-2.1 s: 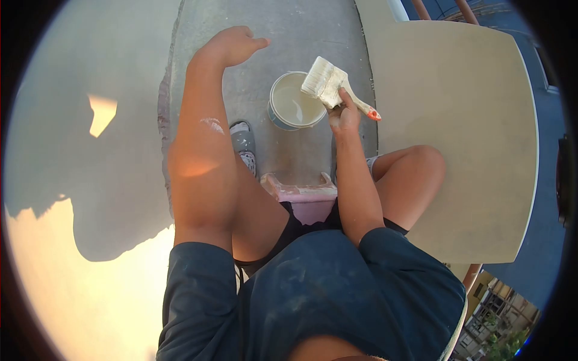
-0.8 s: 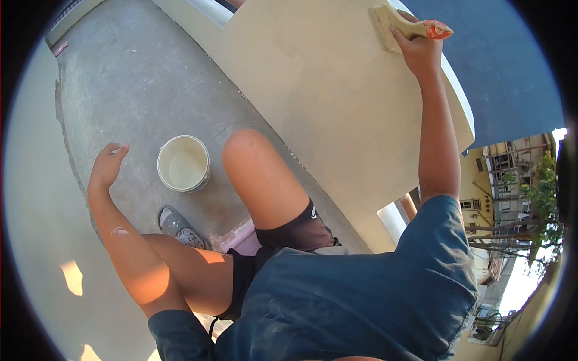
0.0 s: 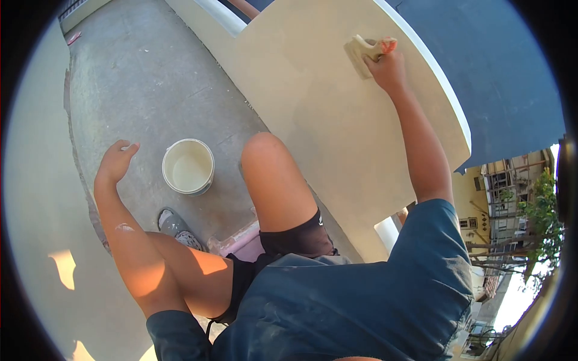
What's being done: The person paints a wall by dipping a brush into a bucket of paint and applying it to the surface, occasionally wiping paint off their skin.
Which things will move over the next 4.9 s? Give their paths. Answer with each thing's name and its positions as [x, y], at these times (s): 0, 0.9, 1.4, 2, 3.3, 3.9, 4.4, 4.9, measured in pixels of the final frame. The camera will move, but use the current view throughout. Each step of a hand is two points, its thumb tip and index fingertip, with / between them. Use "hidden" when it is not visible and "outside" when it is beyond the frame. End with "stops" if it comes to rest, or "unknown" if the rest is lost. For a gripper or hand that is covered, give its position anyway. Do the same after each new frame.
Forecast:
wide paintbrush with orange-tipped handle: [367, 51] [370, 65] [367, 61] [436, 69] [396, 97] [443, 93] [435, 70] [392, 49]
left hand: [136, 142]/[126, 142] [137, 143]/[128, 142] [140, 142]/[132, 143] [141, 143]/[131, 143] [150, 135]/[141, 135] stops
right hand: [367, 56]/[370, 43] [368, 70]/[372, 56] [366, 65]/[366, 50] [429, 68]/[435, 54] [391, 101]/[400, 88] [436, 91]/[444, 81] [426, 71]/[431, 56] [386, 54]/[389, 35]

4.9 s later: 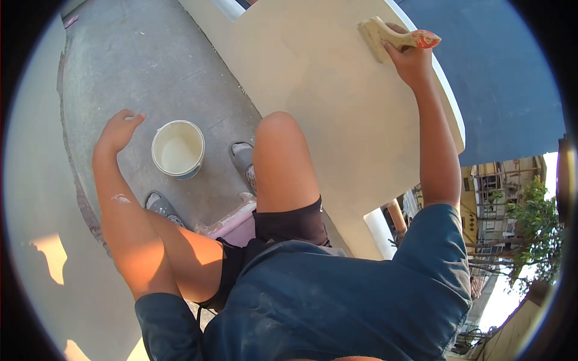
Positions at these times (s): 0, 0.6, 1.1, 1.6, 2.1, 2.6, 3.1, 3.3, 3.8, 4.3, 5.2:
wide paintbrush with orange-tipped handle: [392, 38] [279, 68] [322, 28] [301, 37] [289, 64] [286, 86] [297, 89] [314, 68] [246, 90] [192, 138] [174, 148]
left hand: [143, 115]/[131, 115] [147, 103]/[134, 103] [147, 102]/[134, 101] [151, 99]/[138, 99] [151, 101]/[137, 100] [143, 107]/[130, 107] [135, 118]/[122, 118] [131, 132]/[119, 132] [131, 146]/[117, 144] [110, 137]/[100, 136] [93, 137]/[87, 140]
right hand: [386, 42]/[390, 25] [277, 72]/[276, 58] [312, 34]/[314, 22] [298, 40]/[296, 28] [291, 67]/[289, 58] [288, 89]/[285, 80] [296, 95]/[294, 84] [307, 68]/[313, 56] [247, 83]/[248, 70] [187, 141]/[189, 128] [172, 154]/[170, 140]

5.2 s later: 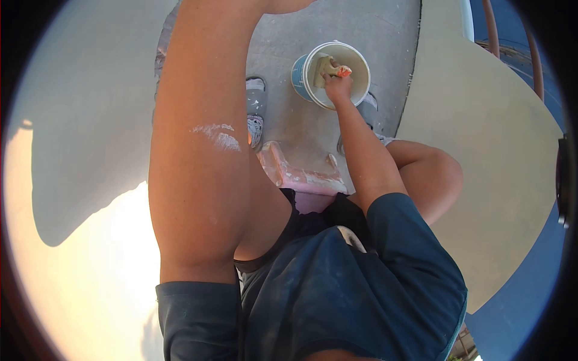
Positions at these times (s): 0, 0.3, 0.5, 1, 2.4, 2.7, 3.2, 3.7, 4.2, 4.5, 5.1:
wide paintbrush with orange-tipped handle: [331, 70] [331, 70] [343, 72] [337, 82] [405, 94] [347, 87] [374, 91] [396, 90] [516, 98] [535, 106] [536, 111]
left hand: outside outside outside outside [361, 9]/outside [370, 8]/outside [371, 0]/outside outside [401, 9]/outside [397, 6]/outside [393, 8]/outside
right hand: [323, 73]/[333, 60] [322, 74]/[333, 62] [337, 74]/[346, 62] [333, 88]/[335, 74] [418, 98]/[407, 83] [344, 95]/[350, 85] [369, 89]/[370, 84] [401, 87]/[399, 86] [514, 91]/[517, 92] [530, 99]/[533, 105] [533, 104]/[536, 108]

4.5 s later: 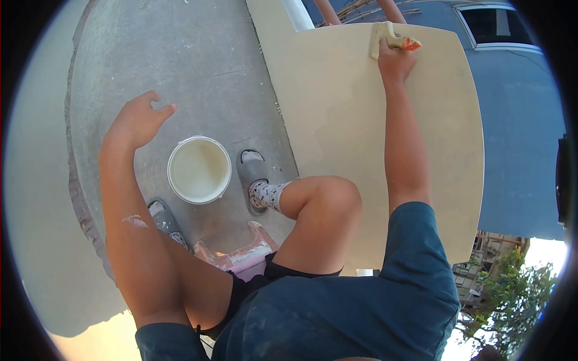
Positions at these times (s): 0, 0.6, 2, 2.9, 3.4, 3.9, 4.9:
wide paintbrush with orange-tipped handle: [389, 40] [390, 46] [346, 41] [416, 41] [336, 31] [336, 32] [399, 55]
left hand: [171, 107]/[154, 100] [168, 114]/[150, 105] [186, 118]/[168, 108] [181, 121]/[165, 109] unknown
right hand: [378, 39]/[387, 41] [381, 44]/[389, 43] [339, 43]/[346, 42] [412, 41]/[416, 45] [332, 35]/[338, 36] [336, 34]/[343, 36] [395, 56]/[400, 56]

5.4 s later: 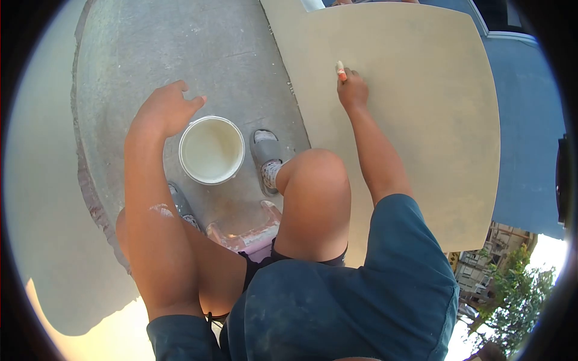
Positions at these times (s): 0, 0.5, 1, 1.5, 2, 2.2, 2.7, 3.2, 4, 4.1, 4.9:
wide paintbrush with orange-tipped handle: [341, 72] [323, 82] [405, 77] [343, 85] [312, 123] [348, 117] [322, 127] [319, 141] [363, 84] [365, 82] [340, 49]
right hand: [339, 77]/[344, 75] [322, 88]/[326, 84] [397, 75]/[405, 71] [343, 88]/[346, 84] [311, 128]/[313, 124] [344, 122]/[348, 117] [323, 131]/[326, 129] [319, 148]/[320, 140] [357, 90]/[361, 87] [361, 84]/[366, 81] [334, 50]/[340, 49]

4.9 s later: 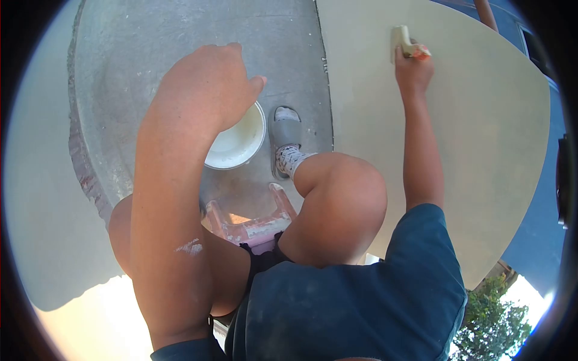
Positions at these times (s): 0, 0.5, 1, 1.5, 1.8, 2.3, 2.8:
wide paintbrush with orange-tipped handle: [407, 46] [426, 14] [398, 8] [465, 113] [378, 177] [281, 228] [246, 139]
pink plastic stool: [255, 232] [255, 232] [255, 232] [255, 232] [255, 232] [254, 238] [227, 224]
left hand: [249, 81]/[223, 60] [242, 78]/[216, 59] [252, 71]/[225, 54] [220, 134]/[189, 108] [231, 225]/[215, 209] [273, 237]/[253, 219] [240, 227]/[231, 209]
right hand: [399, 45]/[406, 46] [414, 16]/[423, 18] [397, 8]/[402, 11] [486, 116]/[466, 87] [405, 181]/[377, 146] [290, 250]/[268, 205] [238, 145]/[233, 119]

